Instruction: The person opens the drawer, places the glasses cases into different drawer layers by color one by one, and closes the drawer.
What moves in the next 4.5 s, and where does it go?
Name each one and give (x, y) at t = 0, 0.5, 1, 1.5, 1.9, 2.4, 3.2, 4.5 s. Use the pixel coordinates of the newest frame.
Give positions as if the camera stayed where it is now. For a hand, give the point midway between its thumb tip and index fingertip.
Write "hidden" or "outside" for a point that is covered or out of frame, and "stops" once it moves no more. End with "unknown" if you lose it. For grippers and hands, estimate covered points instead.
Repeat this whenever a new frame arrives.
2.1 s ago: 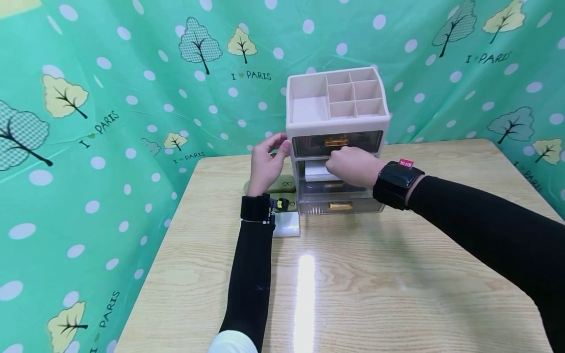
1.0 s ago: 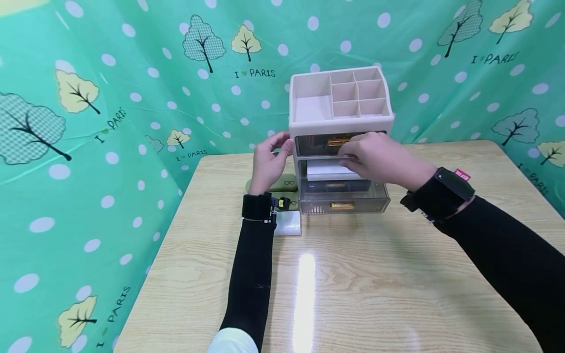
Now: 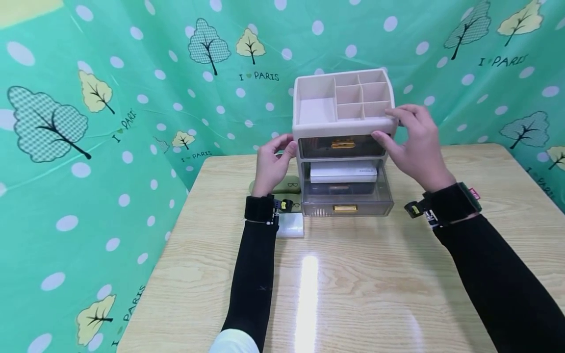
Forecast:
white rectangular glasses case: (287, 226) (287, 226) (287, 226) (287, 226) (287, 226) (287, 226) (284, 212) (270, 205)
left hand: (294, 138) (294, 138) (293, 143) (276, 163) (262, 185) (261, 219) (268, 225) (250, 216)

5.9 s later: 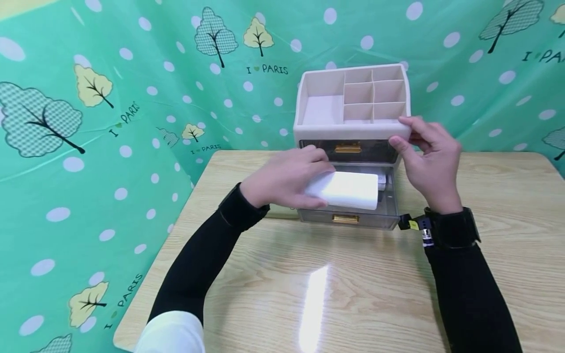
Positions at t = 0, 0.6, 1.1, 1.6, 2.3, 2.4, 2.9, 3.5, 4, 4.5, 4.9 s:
white rectangular glasses case: (380, 180) (380, 180) (380, 180) (380, 180) (380, 180) (380, 180) (380, 180) (380, 180) (380, 180) (357, 168) hidden
white rectangular glasses case: (342, 189) (361, 192) (355, 197) (349, 200) (349, 202) (349, 200) (349, 200) (349, 200) (346, 197) (347, 190) (346, 181)
translucent drawer with gold handle: (347, 211) (347, 211) (347, 211) (347, 211) (347, 211) (347, 211) (347, 211) (348, 211) (349, 209) (349, 202) (349, 194)
left hand: (328, 189) (348, 193) (342, 200) (337, 204) (341, 202) (342, 202) (349, 223) (350, 223) (351, 218) (352, 207) (351, 197)

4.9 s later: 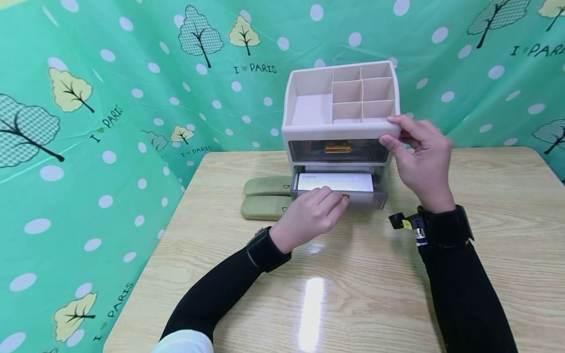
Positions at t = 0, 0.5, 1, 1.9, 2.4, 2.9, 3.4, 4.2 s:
translucent drawer with gold handle: (339, 195) (340, 185) (339, 177) stops
left hand: (341, 197) (341, 187) (340, 178) (340, 172) (341, 191) (336, 193) (336, 193) (335, 203)

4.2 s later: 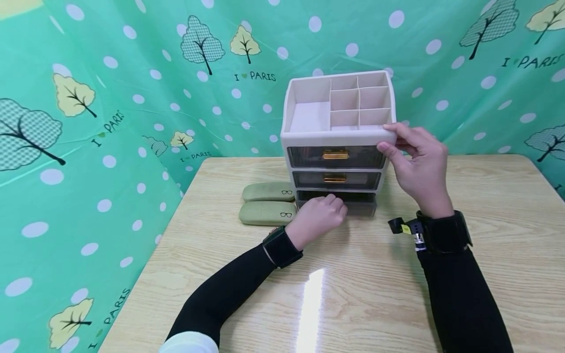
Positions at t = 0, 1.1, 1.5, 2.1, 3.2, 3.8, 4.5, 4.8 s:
translucent drawer with gold handle: (339, 206) (336, 222) (335, 226) stops
left hand: (333, 208) (331, 230) (331, 239) (333, 243) (279, 204) (271, 212) (266, 213) (265, 215)

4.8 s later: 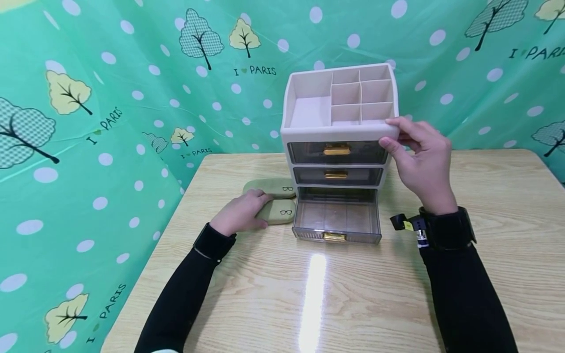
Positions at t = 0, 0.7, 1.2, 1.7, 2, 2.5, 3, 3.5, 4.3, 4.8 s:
olive green glasses case: (269, 211) (263, 201) (290, 198) (329, 200) (340, 201) (339, 213) (338, 218) (337, 218) (337, 208) (338, 201)
left hand: (266, 213) (258, 206) (285, 201) (324, 203) (332, 208) (330, 220) (330, 223) (327, 224) (329, 215) (332, 206)

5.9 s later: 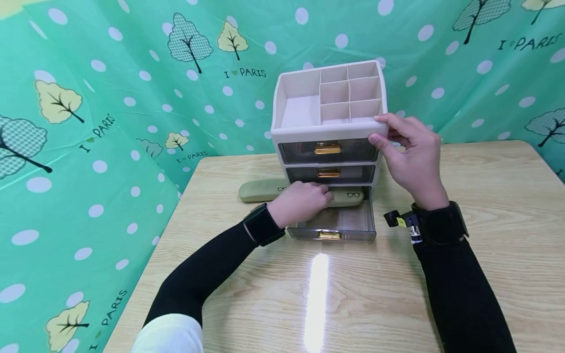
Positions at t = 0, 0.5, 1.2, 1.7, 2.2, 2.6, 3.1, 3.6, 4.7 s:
olive green glasses case: (264, 190) (264, 190) (264, 190) (269, 190) (271, 190) (269, 191) (261, 194) (269, 214) (334, 209)
left hand: (320, 201) (293, 197) (265, 185) (268, 190) (268, 191) (266, 191) (257, 194) (275, 203) (328, 210)

